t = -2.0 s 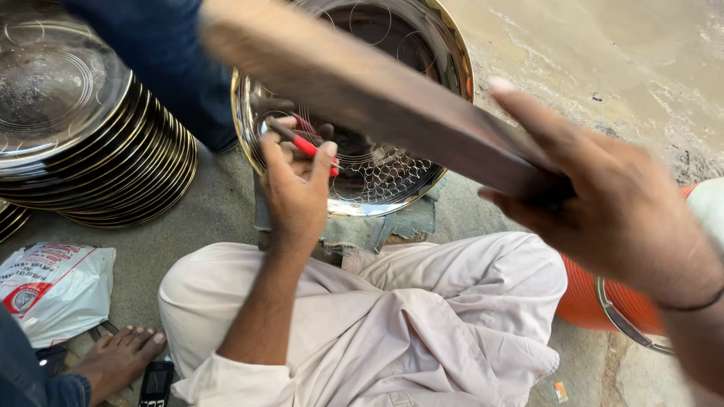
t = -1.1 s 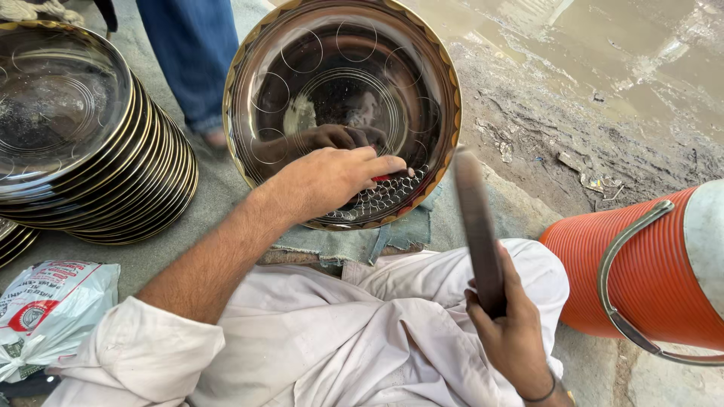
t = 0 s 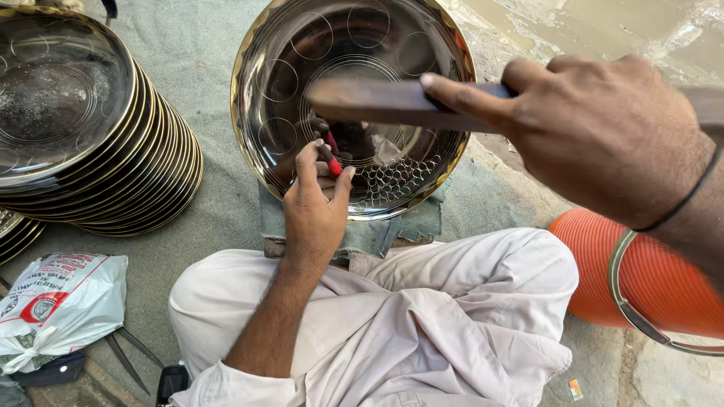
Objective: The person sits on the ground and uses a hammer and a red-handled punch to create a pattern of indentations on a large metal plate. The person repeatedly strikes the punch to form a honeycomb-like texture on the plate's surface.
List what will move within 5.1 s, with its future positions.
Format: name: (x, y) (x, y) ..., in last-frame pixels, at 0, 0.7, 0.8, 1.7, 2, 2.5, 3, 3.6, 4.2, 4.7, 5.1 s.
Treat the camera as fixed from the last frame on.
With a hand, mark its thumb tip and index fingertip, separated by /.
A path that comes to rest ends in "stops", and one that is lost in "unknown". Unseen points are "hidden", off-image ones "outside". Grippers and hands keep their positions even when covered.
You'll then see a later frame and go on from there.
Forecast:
dark wooden hammer stick: (509, 109) (485, 266) (471, 249) (445, 110) (430, 76) (499, 94) (511, 254) (520, 272) (497, 151) (396, 93) (430, 99)
red-handled metal punch: (330, 162) (396, 199) (392, 191) (316, 172) (328, 164) (346, 153) (397, 193) (399, 183) (369, 148) (319, 160) (321, 158)
left hand: (350, 175)/(324, 146) (372, 201)/(413, 189) (371, 200)/(404, 178) (340, 176)/(312, 159) (347, 172)/(322, 141) (361, 171)/(342, 129) (382, 199)/(418, 182) (370, 181)/(416, 169) (366, 170)/(370, 132) (341, 166)/(315, 146) (342, 167)/(322, 148)
right hand: (509, 129)/(439, 82) (479, 329)/(504, 271) (484, 312)/(510, 251) (481, 112)/(391, 78) (498, 115)/(422, 41) (545, 160)/(533, 75) (487, 314)/(519, 257) (477, 316)/(520, 266) (514, 219)/(527, 146) (484, 120)/(426, 44) (497, 116)/(404, 60)

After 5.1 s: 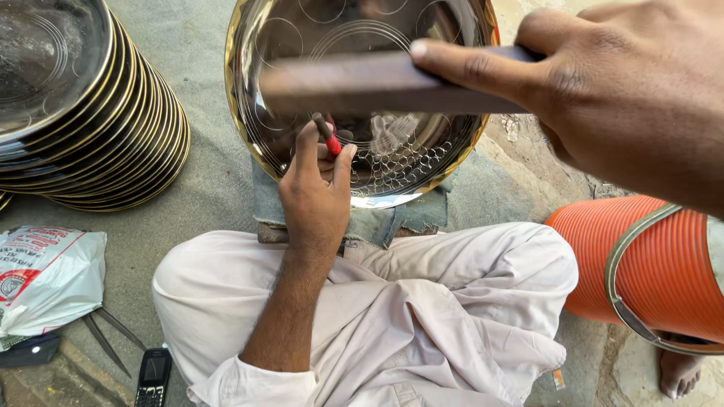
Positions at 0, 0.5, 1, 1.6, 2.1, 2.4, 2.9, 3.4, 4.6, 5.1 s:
dark wooden hammer stick: (464, 81) (492, 48) (523, 165) (511, 171) (400, 92) (444, 82) (493, 99) (547, 196) (509, 218) (478, 80)
red-handled metal punch: (329, 138) (328, 134) (390, 143) (328, 143) (320, 147) (340, 142) (344, 138) (406, 154) (398, 152) (332, 128)
left hand: (351, 150)/(331, 127) (352, 143)/(325, 113) (385, 153)/(393, 114) (355, 150)/(329, 131) (346, 147)/(319, 143) (361, 152)/(339, 128) (360, 148)/(340, 118) (393, 174)/(413, 139) (378, 159)/(410, 139) (350, 143)/(328, 105)
right hand: (534, 106)/(442, 33) (538, 99)/(476, 5) (562, 211)/(566, 126) (525, 204)/(503, 139) (454, 100)/(363, 20) (513, 98)/(428, 39) (563, 120)/(500, 41) (521, 269)/(550, 205) (493, 271)/(523, 216) (538, 132)/(492, 35)

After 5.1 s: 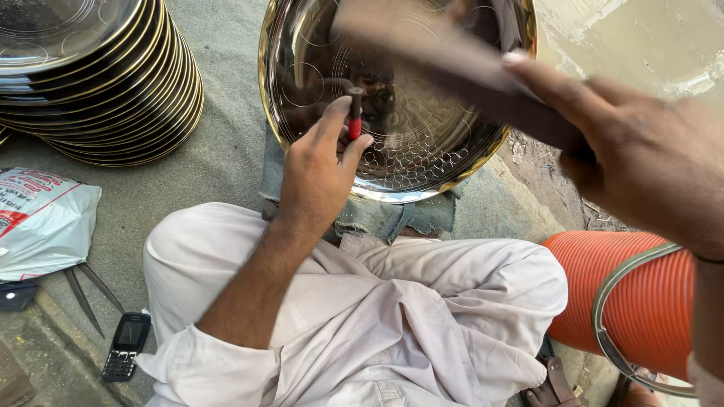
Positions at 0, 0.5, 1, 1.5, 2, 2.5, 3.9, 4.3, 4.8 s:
dark wooden hammer stick: (509, 93) (446, 91) (600, 131) (483, 281) (553, 155) (547, 154) (464, 72) (542, 93) (511, 262)
red-handled metal punch: (355, 120) (331, 138) (406, 144) (419, 160) (379, 107) (409, 122) (341, 112) (368, 114) (414, 172)
left hand: (370, 138)/(355, 96) (358, 147)/(331, 135) (394, 166)/(415, 122) (390, 162)/(427, 150) (385, 130)/(380, 86) (395, 142)/(417, 97) (361, 127)/(335, 94) (375, 130)/(367, 89) (382, 157)/(430, 163)
right hand: (558, 152)/(531, 50) (525, 127)/(446, 53) (560, 216)/(599, 145) (461, 326)/(501, 280) (526, 238)/(588, 164) (541, 229)/(585, 157) (563, 139)/(497, 66) (572, 178)/(552, 85) (470, 309)/(518, 265)

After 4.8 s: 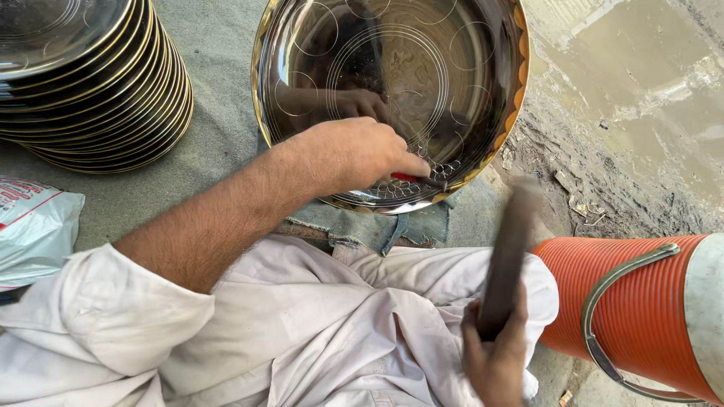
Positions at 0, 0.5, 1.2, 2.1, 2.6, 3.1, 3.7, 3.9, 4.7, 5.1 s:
dark wooden hammer stick: (506, 269) (531, 228) (486, 125) (498, 274) (477, 259) (482, 165) (570, 171) (544, 152) (507, 182) (481, 280)
red-handled metal punch: (412, 179) (393, 128) (333, 130) (398, 180) (352, 121) (344, 135) (320, 152) (314, 154) (376, 150) (401, 189)
left hand: (380, 163)/(428, 170) (381, 153)/(398, 105) (352, 141)/(329, 109) (384, 183)/(420, 172) (360, 151)/(358, 102) (351, 154)/(341, 112) (341, 163)/(311, 137) (339, 160)/(312, 143) (378, 171)/(381, 128) (378, 201)/(410, 183)
right hand: (464, 315)/(512, 272) (489, 283)/(533, 236) (548, 159)/(488, 83) (457, 326)/(497, 276) (454, 311)/(497, 266) (529, 211)/(524, 125) (532, 170)/(484, 115) (521, 165)/(475, 107) (543, 238)/(529, 161) (456, 333)/(496, 278)

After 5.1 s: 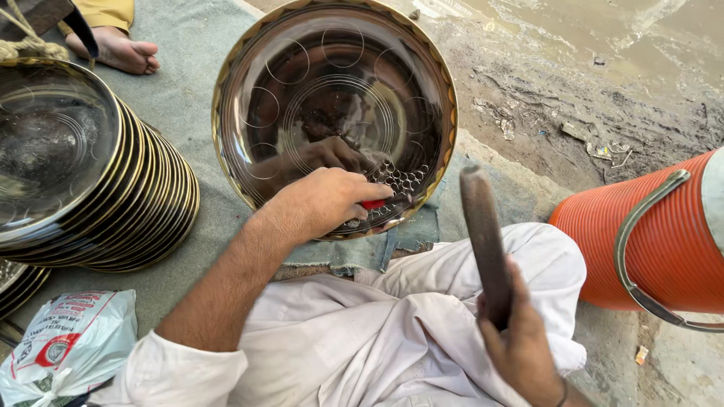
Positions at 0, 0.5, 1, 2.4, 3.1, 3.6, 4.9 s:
dark wooden hammer stick: (490, 260) (447, 183) (449, 174) (448, 180) (476, 171) (472, 290) (485, 279)
red-handled metal punch: (380, 202) (300, 186) (297, 198) (327, 182) (362, 181) (389, 213) (395, 213)
left hand: (363, 220)/(387, 194) (322, 197)/(296, 174) (318, 197)/(291, 182) (341, 198)/(319, 164) (366, 202)/(360, 161) (373, 223)/(401, 206) (375, 223)/(406, 202)
right hand: (483, 318)/(501, 255) (469, 239)/(482, 169) (463, 195)/(400, 152) (483, 231)/(460, 145) (522, 215)/(487, 149) (479, 343)/(496, 282) (479, 321)/(515, 270)

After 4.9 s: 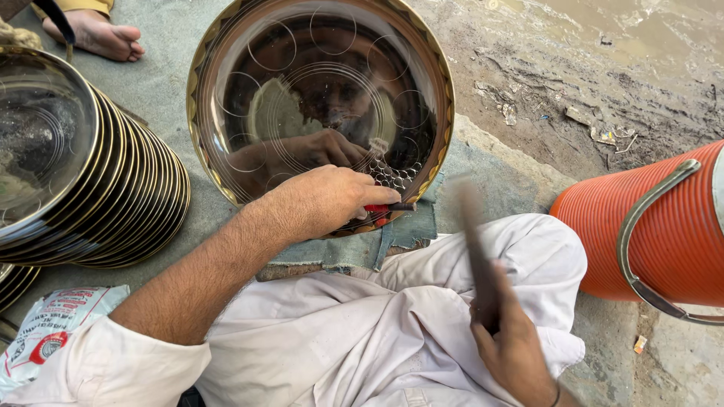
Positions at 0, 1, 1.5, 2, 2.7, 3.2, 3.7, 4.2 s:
dark wooden hammer stick: (481, 271) (465, 150) (492, 261) (473, 235) (411, 81) (496, 161) (518, 229) (510, 197)
red-handled metal punch: (385, 208) (337, 173) (380, 189) (379, 191) (314, 179) (353, 171) (387, 179) (377, 168)
left hand: (364, 219)/(396, 196) (345, 192)/(332, 151) (369, 211)/(397, 175) (366, 208)/(390, 175) (338, 188)/(309, 164) (360, 190)/(350, 143) (378, 192)/(405, 161) (367, 188)/(387, 155)
right hand: (476, 315)/(512, 262) (522, 185)/(470, 105) (497, 323)/(514, 255) (489, 281)/(517, 226) (464, 135)/(389, 54) (531, 200)/(510, 113) (510, 291)/(536, 229) (506, 256)/(522, 197)

